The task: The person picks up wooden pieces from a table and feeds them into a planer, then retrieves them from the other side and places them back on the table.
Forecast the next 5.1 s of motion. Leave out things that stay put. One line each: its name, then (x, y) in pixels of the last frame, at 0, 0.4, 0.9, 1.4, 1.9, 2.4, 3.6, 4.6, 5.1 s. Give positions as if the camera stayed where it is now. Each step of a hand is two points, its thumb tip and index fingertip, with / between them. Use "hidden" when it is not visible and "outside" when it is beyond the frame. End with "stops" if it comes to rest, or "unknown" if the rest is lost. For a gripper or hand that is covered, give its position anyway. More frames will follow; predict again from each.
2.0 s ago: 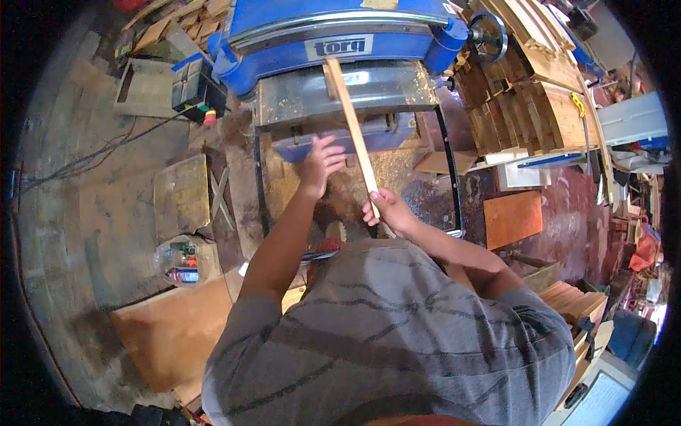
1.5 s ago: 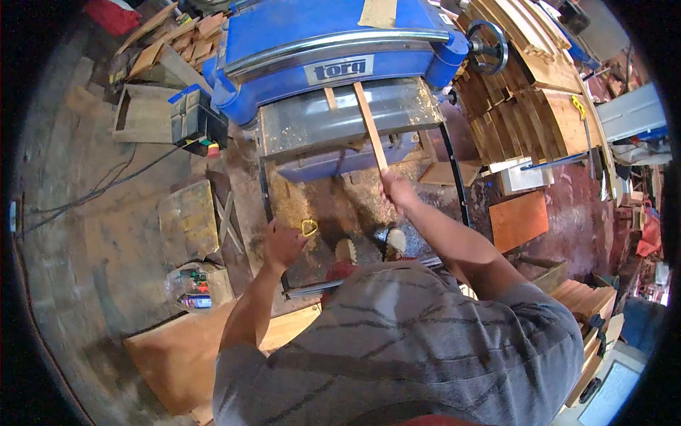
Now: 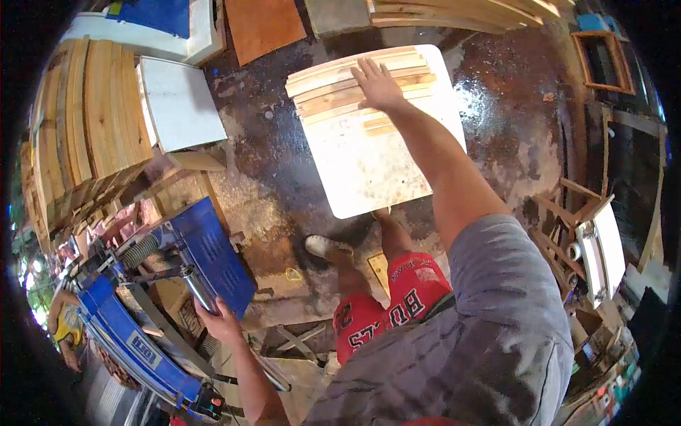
bundle of wooden strips: (362, 100) (359, 105) (364, 125) (227, 347) (209, 402) (215, 409) (221, 412) (212, 408) (211, 406)
thin wooden strip: hidden hidden hidden hidden hidden (192, 421) (172, 390) (151, 349) (150, 343)
left hand: (217, 300)/(195, 297) (216, 301)/(196, 299) (216, 301)/(197, 301) (248, 354)/(238, 319) (206, 407)/(192, 387) (214, 420)/(197, 402) outside/(207, 411) (213, 423)/(199, 400) (213, 421)/(198, 400)
right hand: (363, 107)/(355, 70) (367, 110)/(357, 84) (389, 136)/(376, 107) (266, 371)/(221, 333) (207, 407)/(198, 399) (188, 403)/(194, 399) (190, 365)/(194, 362) (159, 329)/(168, 328) (151, 328)/(163, 319)

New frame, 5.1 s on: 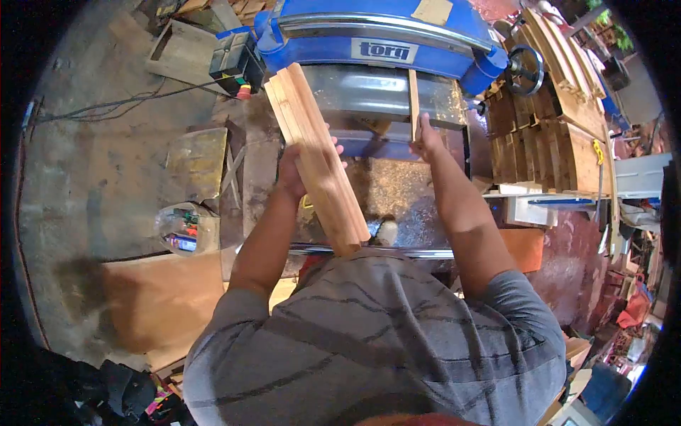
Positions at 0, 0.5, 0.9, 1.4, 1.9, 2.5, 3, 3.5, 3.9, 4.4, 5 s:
bundle of wooden strips: (318, 158) (318, 157) (309, 158) (291, 155) (298, 159) (302, 164) (284, 173) (301, 156) (296, 155) (305, 152) (301, 160)
thin wooden strip: (414, 104) (410, 85) (410, 85) (410, 85) (410, 85) (410, 85) hidden hidden hidden hidden hidden
thin wooden strip: hidden hidden (351, 131) (356, 104) (356, 92) (357, 79) (357, 79) (357, 79) (357, 79) (357, 79) hidden
thin wooden strip: hidden hidden hidden hidden hidden hidden (367, 129) (377, 124) (377, 116) (399, 114) (402, 106)
left hand: (295, 146)/(326, 129) (296, 142)/(325, 127) (289, 139)/(314, 125) (269, 144)/(295, 127) (279, 142)/(305, 129) (288, 143)/(312, 135) (269, 157)/(292, 144) (300, 165)/(320, 142) (296, 163)/(312, 141) (305, 166)/(324, 144) (302, 174)/(318, 157)
right hand: (422, 119)/(413, 133) (360, 209)/(352, 204) (367, 192)/(357, 191) (359, 140)/(352, 149) (358, 110)/(348, 128) (344, 205)/(342, 210) (378, 189)/(372, 196) (380, 170)/(374, 180) (380, 167)/(373, 177) (399, 156)/(392, 166) (412, 118)/(404, 128)

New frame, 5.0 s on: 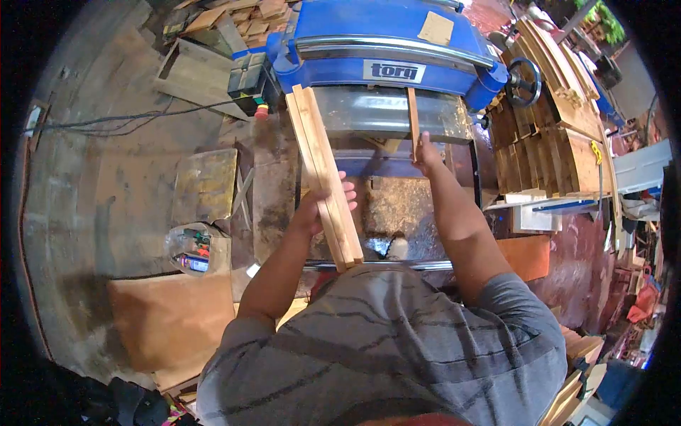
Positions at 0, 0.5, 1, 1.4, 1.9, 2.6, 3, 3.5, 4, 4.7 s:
bundle of wooden strips: (325, 178) (343, 170) (320, 176) (322, 171) (332, 163) (303, 198) (308, 197) (330, 180) (328, 185) (344, 186)
thin wooden strip: (414, 125) (403, 103) (403, 103) (403, 103) (403, 103) (403, 103) hidden hidden hidden hidden
thin wooden strip: hidden hidden (378, 135) (372, 103) (374, 103) (374, 103) (374, 103) (374, 103) (374, 103) hidden
thin wooden strip: hidden hidden hidden hidden hidden (368, 148) (372, 116) (373, 111) (375, 100) (375, 100)
left hand: (328, 191)/(340, 175) (349, 174)/(356, 161) (331, 178)/(334, 178) (331, 177)/(335, 178) (347, 167)/(346, 164) (300, 194)/(316, 202) (303, 195)/(316, 207) (328, 179)/(338, 188) (332, 187)/(336, 187) (343, 187)/(354, 190)
right hand: (423, 136)/(416, 145) (370, 212)/(362, 220) (389, 180)/(383, 188) (387, 137)/(381, 150) (393, 163)/(380, 180) (374, 188)/(368, 195) (376, 148)/(371, 160) (374, 133)/(370, 144) (347, 236)/(345, 232) (402, 199)/(404, 198)

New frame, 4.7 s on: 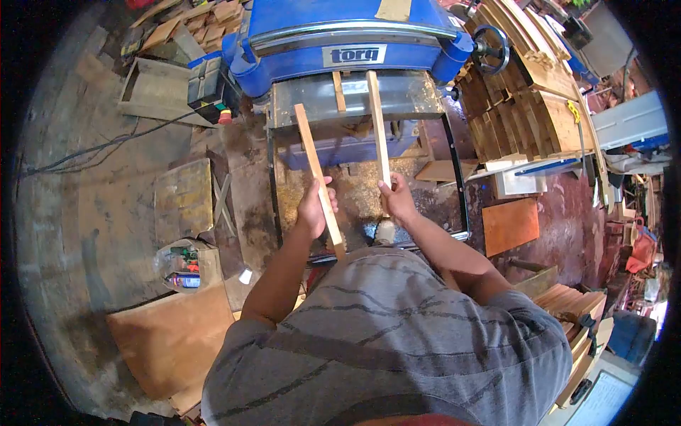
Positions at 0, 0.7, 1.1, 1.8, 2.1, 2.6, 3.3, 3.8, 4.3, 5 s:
bundle of wooden strips: (318, 179) (326, 168) (327, 170) (328, 170) (325, 171) (329, 170) (326, 170) (332, 166) (344, 141) (341, 123)
thin wooden strip: (380, 138) (383, 130) (384, 129) (384, 120) (386, 124) (386, 125) (380, 98) (382, 103) (376, 84) (376, 84)
left hand: (317, 180)/(329, 181) (326, 177)/(335, 172) (327, 179)/(336, 175) (328, 179)/(336, 174) (326, 179)/(334, 174) (329, 178)/(337, 173) (328, 179)/(335, 175) (334, 173)/(342, 171) (345, 156)/(358, 150) (351, 167)/(355, 150)
right hand: (379, 182)/(382, 181) (394, 164)/(381, 169) (392, 161)/(383, 169) (390, 149)/(383, 158) (392, 157)/(386, 162) (394, 165)/(389, 171) (386, 124)/(381, 134) (390, 117)/(381, 131) (358, 213)/(353, 214) (357, 201)/(352, 202)

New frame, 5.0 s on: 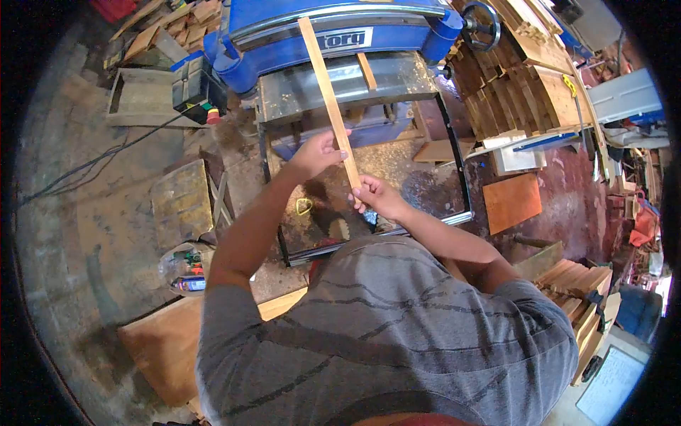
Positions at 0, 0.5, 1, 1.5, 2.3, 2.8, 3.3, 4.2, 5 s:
bundle of wooden strips: (332, 111) (351, 118) (343, 91) (345, 92) hidden hidden hidden hidden hidden
bundle of wooden strips: hidden hidden hidden hidden (472, 297) (471, 298) (485, 296) (360, 189) (342, 168)
left hand: (346, 156)/(349, 137) (302, 187)/(297, 183) (303, 189)/(294, 185) (305, 190)/(297, 186) (434, 235)/(439, 216) (424, 225)/(428, 213) (453, 293)/(456, 264) (351, 173)/(374, 170) (321, 173)/(350, 159)
right hand: (355, 189)/(350, 191) (363, 165)/(360, 175) (349, 119)/(349, 132) (354, 119)/(356, 127) (435, 317)/(448, 313) (453, 307)/(471, 291) (460, 317)/(478, 292) (396, 230)/(384, 233) (402, 149)/(396, 158)

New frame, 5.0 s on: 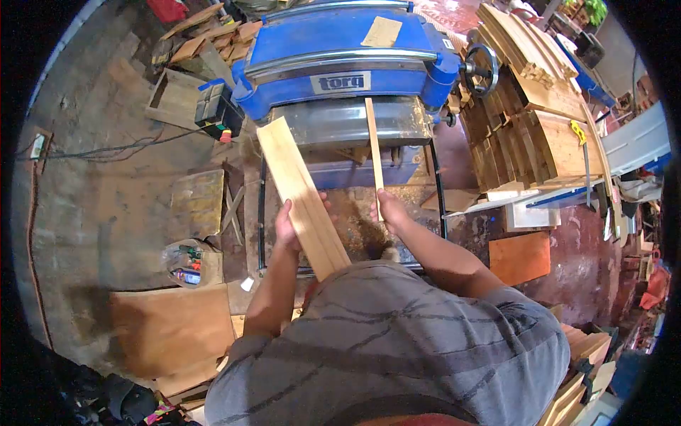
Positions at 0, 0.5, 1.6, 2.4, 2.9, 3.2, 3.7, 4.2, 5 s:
bundle of wooden strips: (303, 197) (296, 183) (310, 192) (292, 200) (290, 200) (291, 201) (283, 207) (300, 201) (295, 196)
thin wooden strip: (376, 154) (370, 124) (357, 111) (357, 111) (357, 111) (357, 111) (357, 111) hidden hidden
thin wooden strip: hidden hidden (304, 185) (356, 158) (359, 128) (360, 122) (342, 121) stops
thin wooden strip: hidden hidden hidden hidden hidden hidden hidden (329, 179) (349, 127)
left hand: (287, 198)/(318, 192) (285, 188)/(313, 184) (312, 192)/(324, 185) (294, 203)/(302, 188) (293, 205)/(301, 193) (293, 207)/(302, 196) (289, 214)/(297, 200) (312, 204)/(312, 192) (314, 218)/(316, 211)
right hand: (380, 189)/(374, 198) (373, 147)/(368, 159) (345, 230)/(344, 232) (370, 196)/(362, 203) (368, 153)/(362, 164) (367, 144)/(361, 155) (331, 218)/(329, 232) (345, 219)/(343, 223) (351, 148)/(347, 159)

